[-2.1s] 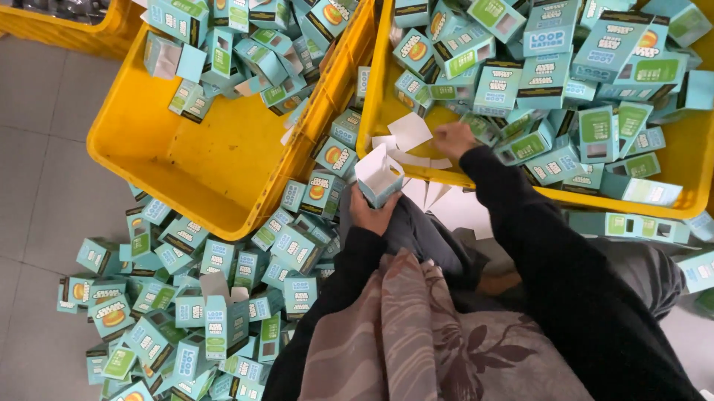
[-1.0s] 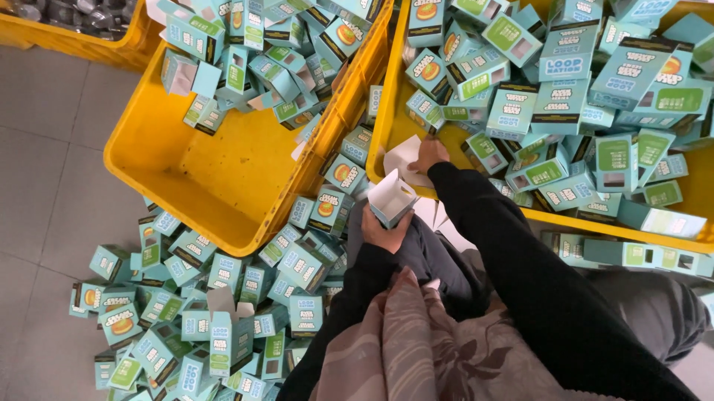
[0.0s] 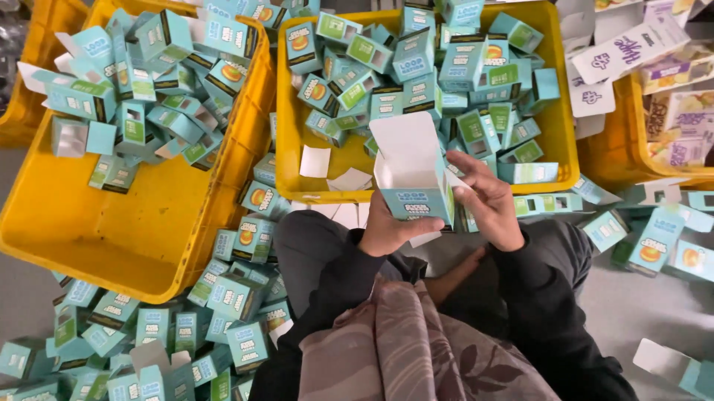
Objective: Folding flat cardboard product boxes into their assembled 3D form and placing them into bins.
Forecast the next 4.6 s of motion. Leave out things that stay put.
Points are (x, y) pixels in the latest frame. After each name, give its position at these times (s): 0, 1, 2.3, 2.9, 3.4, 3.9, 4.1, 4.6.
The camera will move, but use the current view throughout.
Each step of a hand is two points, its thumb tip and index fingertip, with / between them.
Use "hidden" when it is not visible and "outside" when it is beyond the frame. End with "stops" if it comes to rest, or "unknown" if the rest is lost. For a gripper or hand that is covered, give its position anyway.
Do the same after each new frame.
teal cream crackers box: (413, 184) (439, 195) (434, 193) (430, 192) (447, 205) (453, 236) (451, 235) (443, 214)
white cardboard insert: (456, 180) (462, 205) hidden hidden hidden hidden hidden hidden
left hand: (437, 230)/(427, 192) (426, 207)/(422, 178) (437, 192)/(422, 178) (443, 199)/(414, 174) (463, 249)/(408, 166) (459, 255)/(438, 213) (460, 254)/(438, 216) (479, 250)/(421, 175)
right hand: (454, 186)/(455, 196) (474, 224)/(461, 182) (451, 211)/(433, 210) (406, 233)/(416, 191) (475, 229)/(498, 172) (476, 238)/(467, 220) (477, 226)/(477, 226) (462, 197)/(472, 171)

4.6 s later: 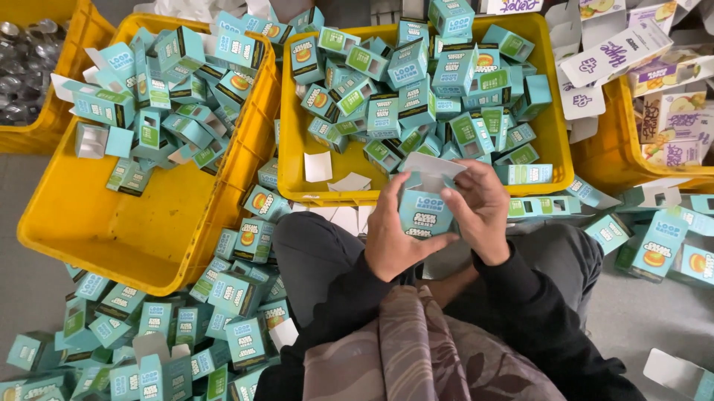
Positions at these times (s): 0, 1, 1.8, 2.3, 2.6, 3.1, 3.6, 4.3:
teal cream crackers box: (427, 206) (423, 206) (419, 203) (419, 200) (429, 208) (426, 208) (543, 53) hidden
left hand: (460, 238)/(405, 168) (438, 232)/(397, 172) (439, 226)/(387, 159) (440, 218)/(384, 153) (437, 207)/(415, 163) (433, 201)/(413, 175) (373, 218)/(349, 194) (379, 226)/(365, 205)
right hand: (446, 191)/(455, 166) (437, 197)/(428, 179) (432, 184)/(419, 173) (413, 198)/(410, 171) (425, 199)/(425, 173) (435, 191)/(433, 178) (577, 63)/(560, 63) (523, 239)/(523, 202)

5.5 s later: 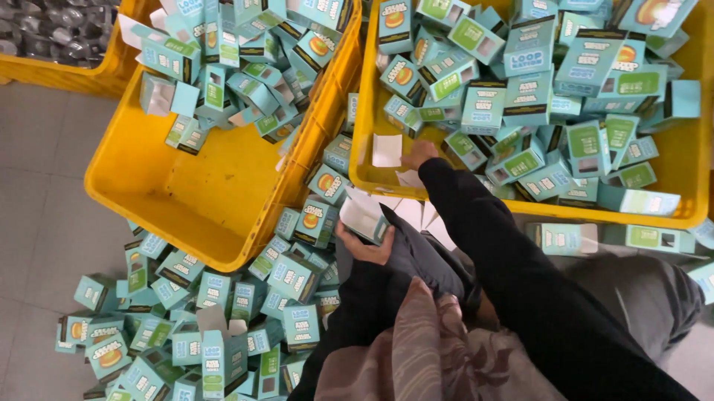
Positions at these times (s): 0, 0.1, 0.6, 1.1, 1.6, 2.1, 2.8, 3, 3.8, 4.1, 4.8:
teal cream crackers box: (364, 216) (365, 218) (371, 213) (382, 204) (473, 192) (513, 203) (522, 213) (530, 218) (535, 223) (546, 225) (569, 250)
white cardboard insert: (387, 150) (387, 150) (416, 150) (543, 194) (545, 193) (701, 225) (579, 261) hidden hidden hidden hidden
left hand: (395, 226)/(344, 216) (398, 226)/(347, 216) (400, 221)/(353, 211) (418, 214)/(364, 196) (475, 199)/(449, 177) (515, 217)/(476, 175) (501, 203)/(486, 191) (514, 208)/(486, 199) (513, 215)/(494, 201) (519, 216)/(502, 198) (532, 246)/(497, 184)
right hand: (399, 160)/(414, 151) (401, 157)/(413, 154) (426, 146)/(426, 139) (551, 184)/(541, 175) (521, 204)/(530, 167) (613, 219)/(650, 177) (550, 214)/(550, 214) (528, 217)/(539, 239) (548, 218)/(527, 227) (532, 228)/(530, 233) (552, 238)/(589, 191)

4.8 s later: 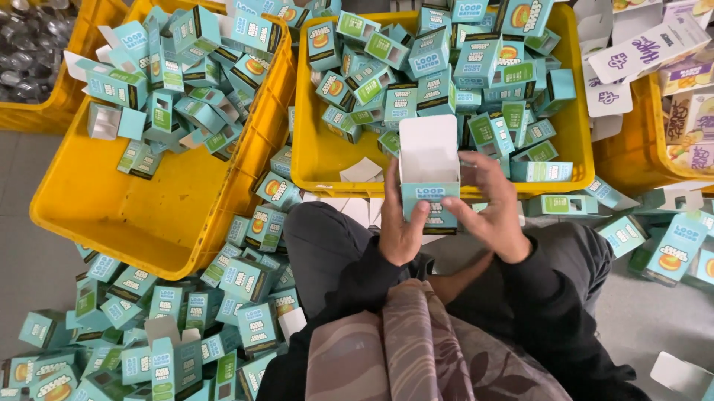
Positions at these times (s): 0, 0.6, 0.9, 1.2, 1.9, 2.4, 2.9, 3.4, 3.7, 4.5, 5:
teal cream crackers box: (430, 189) (437, 217) (433, 213) (431, 209) (433, 208) (436, 204) (440, 202) (429, 193) (421, 193) (418, 199) (545, 116)
left hand: (423, 204)/(394, 157) (429, 210)/(433, 196) (425, 208)/(417, 184) (429, 207)/(409, 182) (428, 196)/(407, 162) (431, 195)/(416, 167) (440, 200)/(420, 164) (438, 222)/(414, 161) (434, 218)/(407, 159) (428, 228)/(409, 173) (385, 231)/(371, 206)
right hand: (443, 199)/(462, 154) (446, 197)/(458, 207) (444, 198)/(467, 170) (447, 189)/(444, 191) (444, 177)/(427, 169) (439, 196)/(442, 162) (441, 190)/(441, 168) (430, 166)/(417, 157) (425, 167)/(406, 158) (429, 211)/(413, 182) (589, 114)/(585, 100)

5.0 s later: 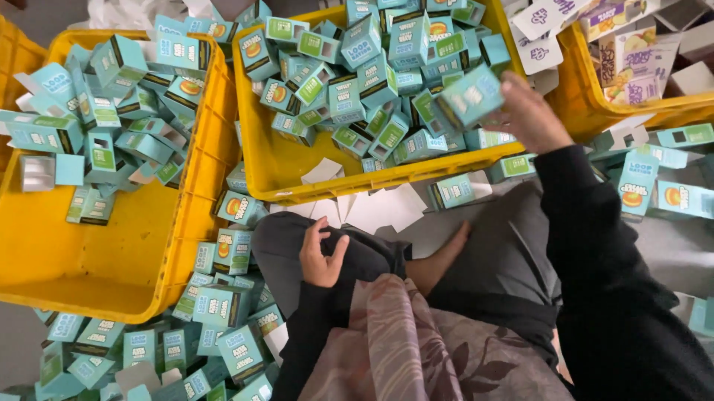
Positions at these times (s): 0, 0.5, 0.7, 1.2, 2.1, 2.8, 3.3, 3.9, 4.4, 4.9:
teal cream crackers box: (513, 167) (515, 167) (512, 168) (498, 182) (284, 244) (291, 212) (314, 185) (337, 188) (350, 193) (354, 190)
white cardboard insert: (322, 172) (322, 172) (322, 172) (322, 172) (317, 182) (332, 174) (354, 175) (387, 159) (371, 189) (365, 199)
left hand: (345, 239)/(326, 218) (342, 238)/(334, 230) (342, 238)/(334, 229) (381, 243)/(368, 225) (310, 232)/(263, 231) (325, 229)/(293, 209) (331, 216)/(320, 186) (361, 202)/(307, 177) (383, 211)/(324, 189) (360, 190)/(337, 185)
right hand: (505, 89)/(502, 76) (533, 175)/(538, 145) (531, 177)/(533, 147) (528, 185)/(512, 157) (324, 178)/(339, 171) (346, 162)/(338, 152) (367, 196)/(350, 165) (417, 176)/(401, 146) (386, 204)/(379, 173) (375, 206)/(369, 191)

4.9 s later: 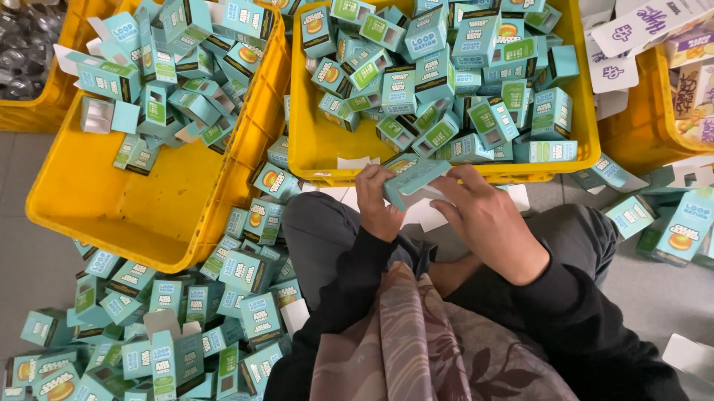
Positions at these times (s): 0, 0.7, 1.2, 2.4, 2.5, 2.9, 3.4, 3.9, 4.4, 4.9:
teal cream crackers box: (413, 182) (410, 177) (406, 177) (419, 196) (413, 196) (414, 197) (407, 198) (418, 215) (429, 220) (517, 115)
left hand: (417, 183)/(394, 173) (408, 176)/(393, 173) (409, 177)/(389, 169) (437, 210)/(378, 163) (449, 221)/(374, 159) (435, 221)/(369, 162) (433, 219)/(357, 160) (435, 237)/(376, 170) (437, 246)/(396, 180) (343, 213)/(323, 196)
right hand: (435, 202)/(432, 185) (418, 192)/(412, 199) (416, 188)/(416, 200) (434, 183)/(436, 172) (426, 189)/(427, 178) (416, 180)/(414, 169) (417, 185)/(403, 173) (410, 208)/(397, 188) (422, 226)/(410, 187) (547, 106)/(530, 104)

